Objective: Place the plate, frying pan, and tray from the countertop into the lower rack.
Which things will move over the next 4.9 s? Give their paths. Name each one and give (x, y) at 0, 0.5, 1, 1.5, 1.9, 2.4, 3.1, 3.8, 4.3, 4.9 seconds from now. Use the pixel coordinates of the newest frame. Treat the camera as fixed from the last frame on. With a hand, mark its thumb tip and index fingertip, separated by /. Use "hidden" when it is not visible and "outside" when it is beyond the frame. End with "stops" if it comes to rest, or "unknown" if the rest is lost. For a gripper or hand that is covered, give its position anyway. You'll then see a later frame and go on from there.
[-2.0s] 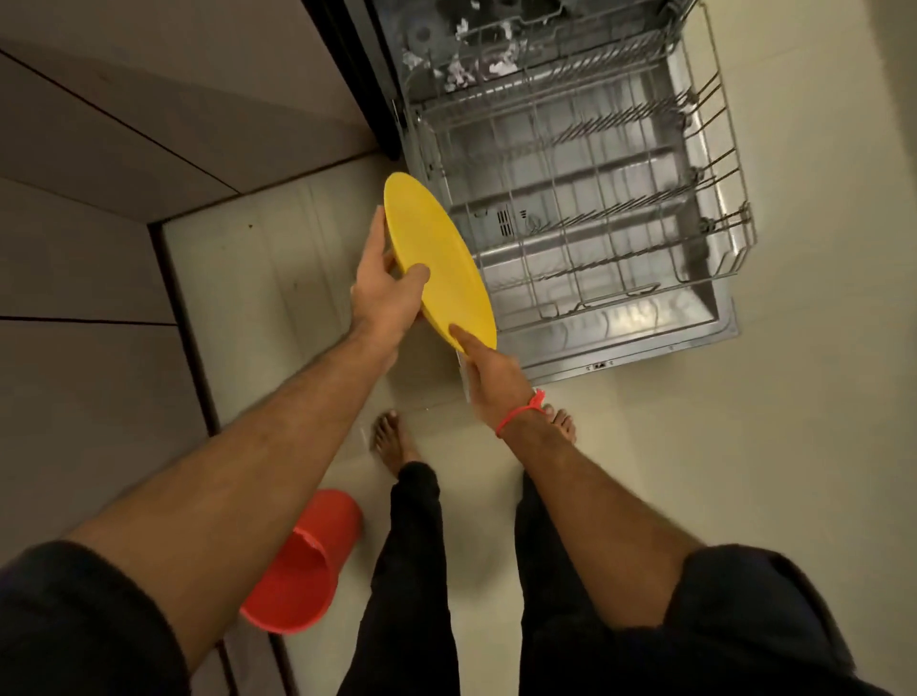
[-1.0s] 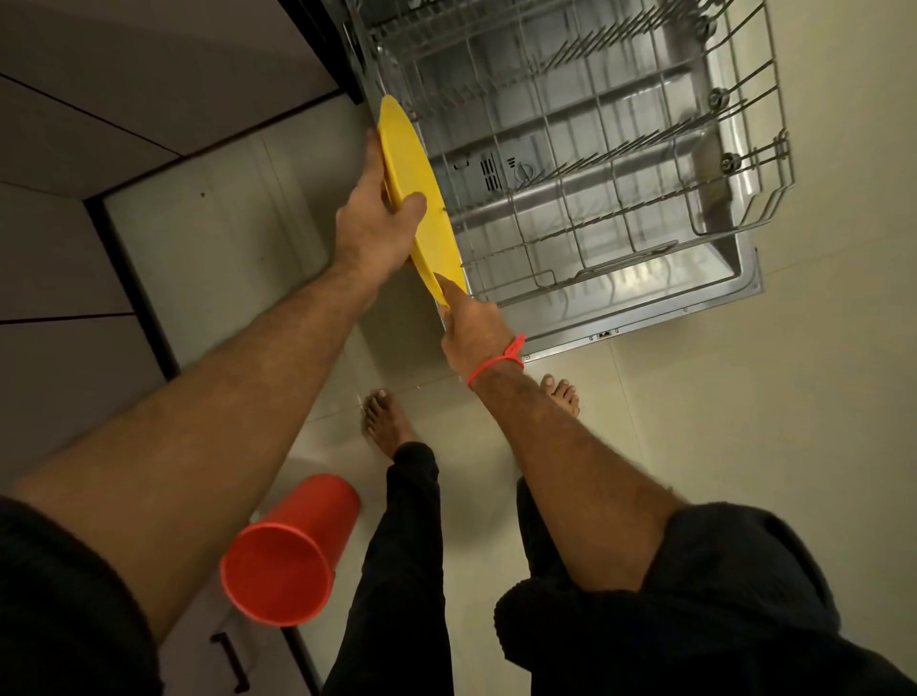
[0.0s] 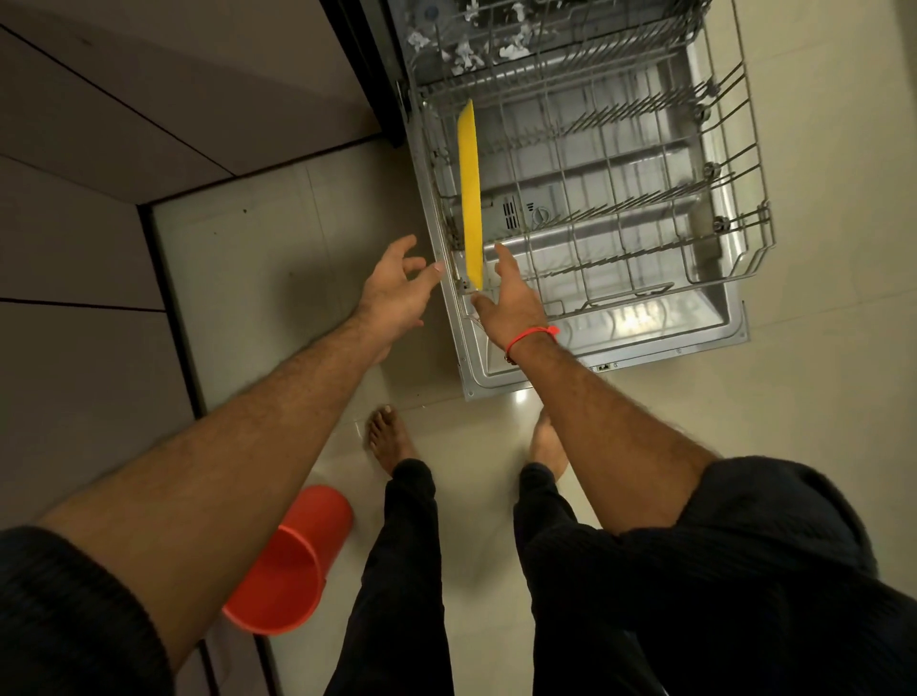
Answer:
yellow oval plate: (470, 194) (463, 194) (457, 234) (470, 231) (453, 184) (428, 100) (441, 58) (526, 191) (514, 225) (498, 216)
left hand: (438, 264)/(407, 238) (455, 244)/(446, 221) (445, 237)/(446, 223) (478, 242)/(465, 219) (457, 222)/(431, 180) (432, 122)/(408, 90) (449, 122)/(453, 97) (451, 200)/(439, 178) (476, 200)/(462, 166) (477, 171)/(463, 173)
right hand: (479, 297)/(502, 244) (470, 250)/(466, 245) (476, 321)/(466, 291) (507, 315)/(496, 295) (487, 298)/(470, 266) (467, 219)/(454, 186) (457, 133)/(444, 116) (581, 263)/(554, 248) (524, 322)/(512, 300) (488, 308)/(480, 283)

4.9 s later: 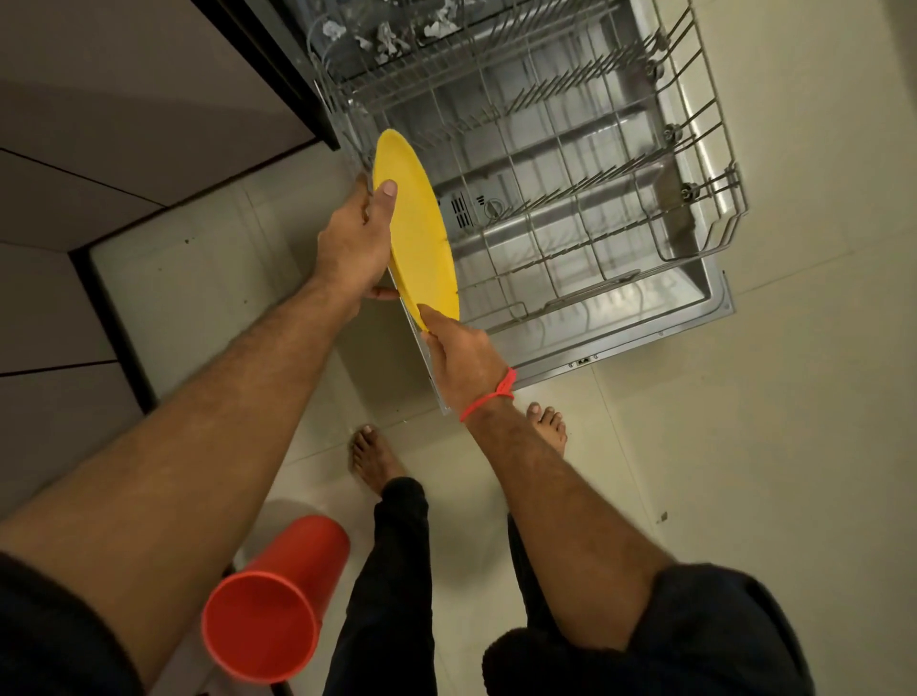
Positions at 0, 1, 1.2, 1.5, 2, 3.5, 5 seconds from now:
yellow oval plate: (418, 231) (444, 227) (441, 221) (443, 218) (455, 213) (409, 228) (335, 157)
left hand: (387, 181)/(379, 182) (456, 203)/(449, 208) (458, 210)/(449, 230) (458, 210)/(453, 222) (434, 215)/(432, 233) (410, 236)/(409, 238) (353, 191)/(336, 157)
right hand: (431, 331)/(421, 303) (486, 317)/(473, 306) (487, 315)/(471, 308) (485, 319)/(474, 307) (460, 307)/(478, 265) (424, 327)/(445, 270) (387, 237)/(377, 238)

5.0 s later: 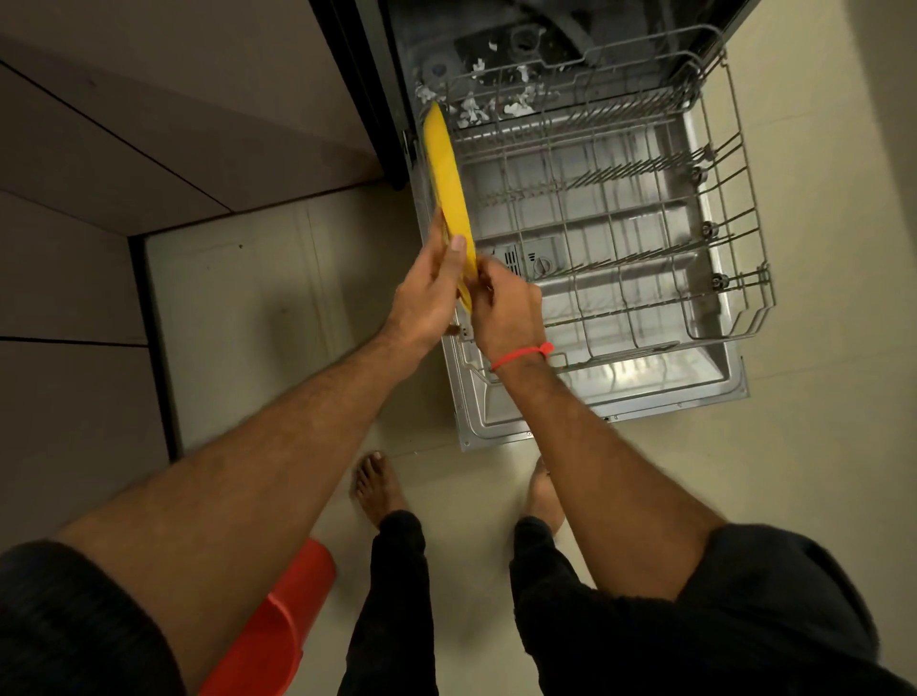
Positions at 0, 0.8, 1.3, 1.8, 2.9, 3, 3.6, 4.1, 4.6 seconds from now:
left hand: (465, 233)/(450, 202) (477, 267)/(466, 249) (442, 269)/(427, 229) (310, 252)/(296, 205) unknown
right hand: (475, 277)/(464, 275) (477, 288)/(471, 271) (484, 299)/(507, 250) (358, 245)/(345, 212) unknown

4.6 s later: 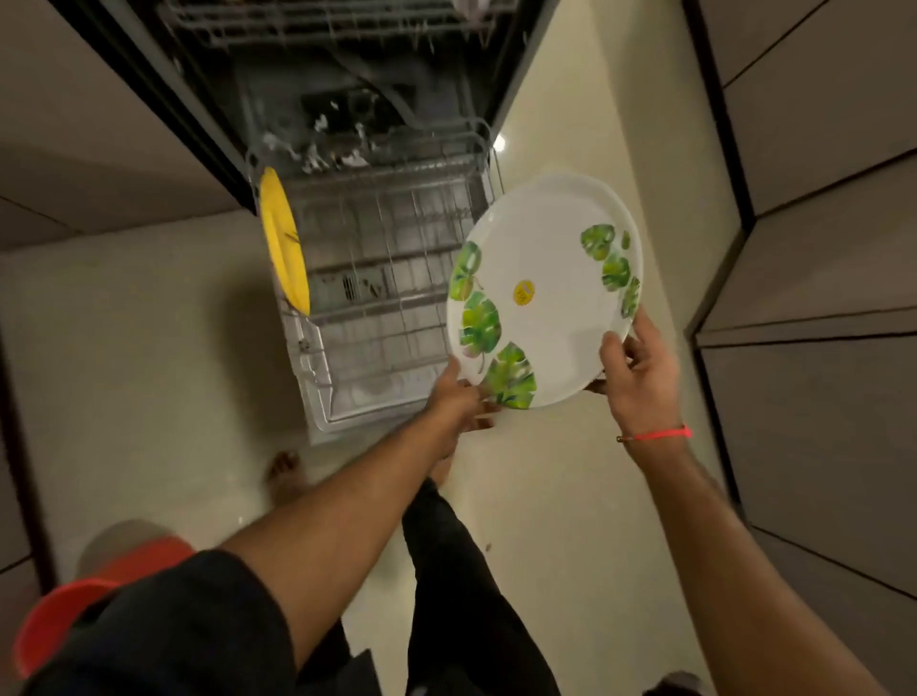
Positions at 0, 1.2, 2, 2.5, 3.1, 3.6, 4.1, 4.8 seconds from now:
white plate with green leaf print: (545, 291) (522, 264) (509, 258) stops
blue frying pan with black interior: outside outside outside outside outside outside hidden (125, 158)
left hand: (498, 382)/(486, 360) (525, 335)/(522, 333) (321, 238)/(331, 215) outside unknown
right hand: (607, 337)/(616, 295) (552, 288)/(556, 259) (384, 223)/(372, 188) outside unknown

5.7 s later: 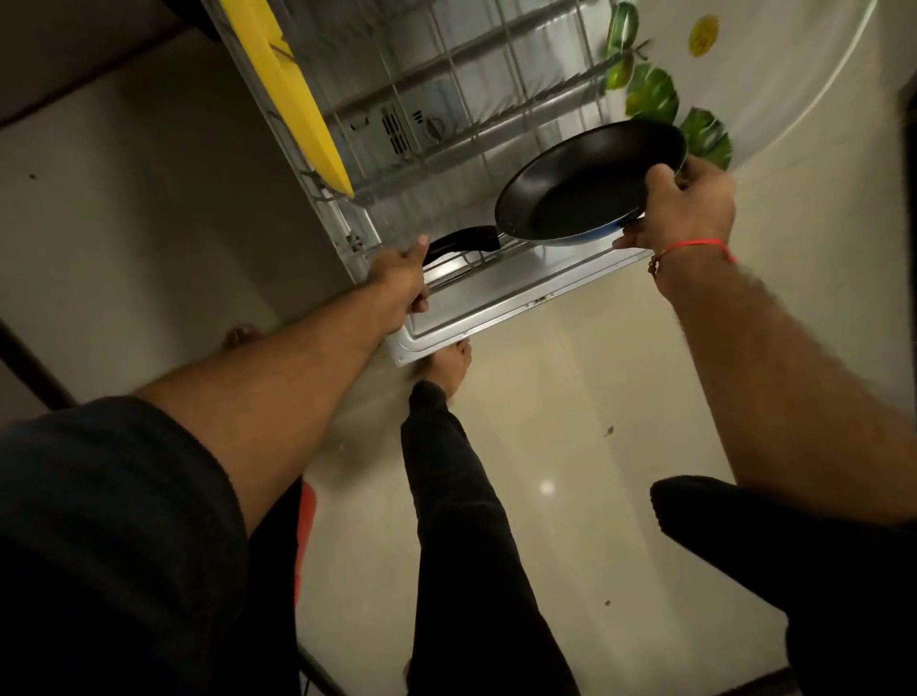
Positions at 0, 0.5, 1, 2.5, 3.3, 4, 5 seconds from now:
blue frying pan with black interior: (590, 182) (577, 202) (549, 194) hidden hidden hidden (498, 214)
left hand: (423, 238)/(423, 262) (419, 247)/(420, 260) (408, 253)/(423, 255) unknown
right hand: (657, 179)/(651, 172) (642, 161)/(647, 164) (552, 197)/(611, 155) unknown

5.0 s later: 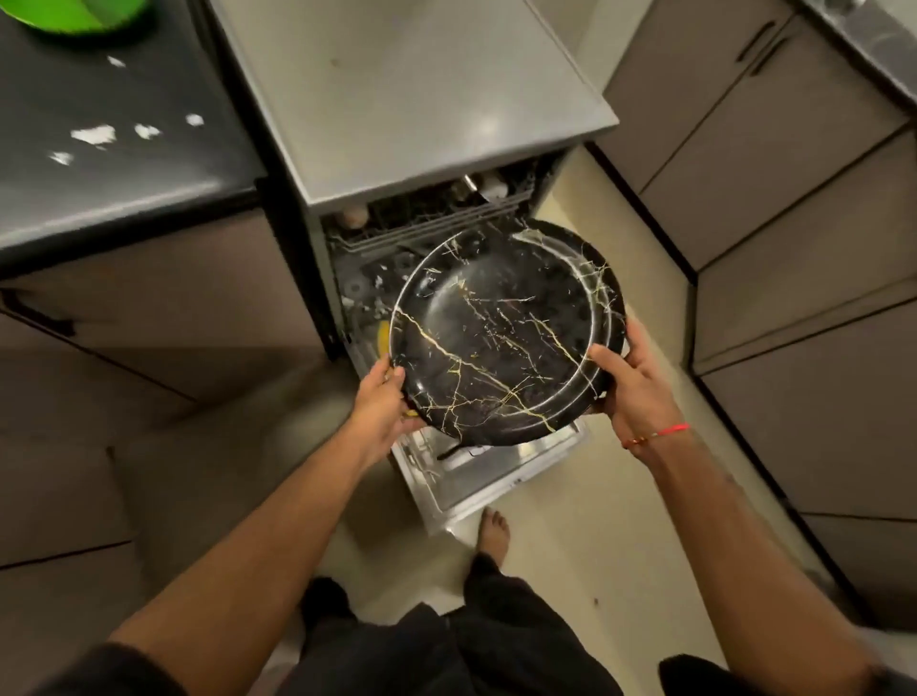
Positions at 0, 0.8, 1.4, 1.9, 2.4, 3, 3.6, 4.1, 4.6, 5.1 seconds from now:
black marble-patterned round tray: (507, 332) (582, 334) (569, 352) (553, 350) (568, 348) (551, 349) stops
left hand: (399, 375)/(406, 355) (597, 403)/(590, 388) (592, 417)/(578, 399) (586, 409)/(569, 394) (608, 417)/(596, 395) (592, 405)/(579, 392) (570, 405)/(567, 396) (547, 397)/(544, 384) (399, 380)/(399, 357) outside
right hand: (590, 353)/(597, 312) (612, 360)/(613, 331) (597, 371)/(598, 342) (581, 367)/(578, 340) (604, 357)/(592, 325) (585, 367)/(580, 347) (591, 363)/(598, 356) (564, 375)/(563, 364) (434, 362)/(425, 346) (3, 309)/outside

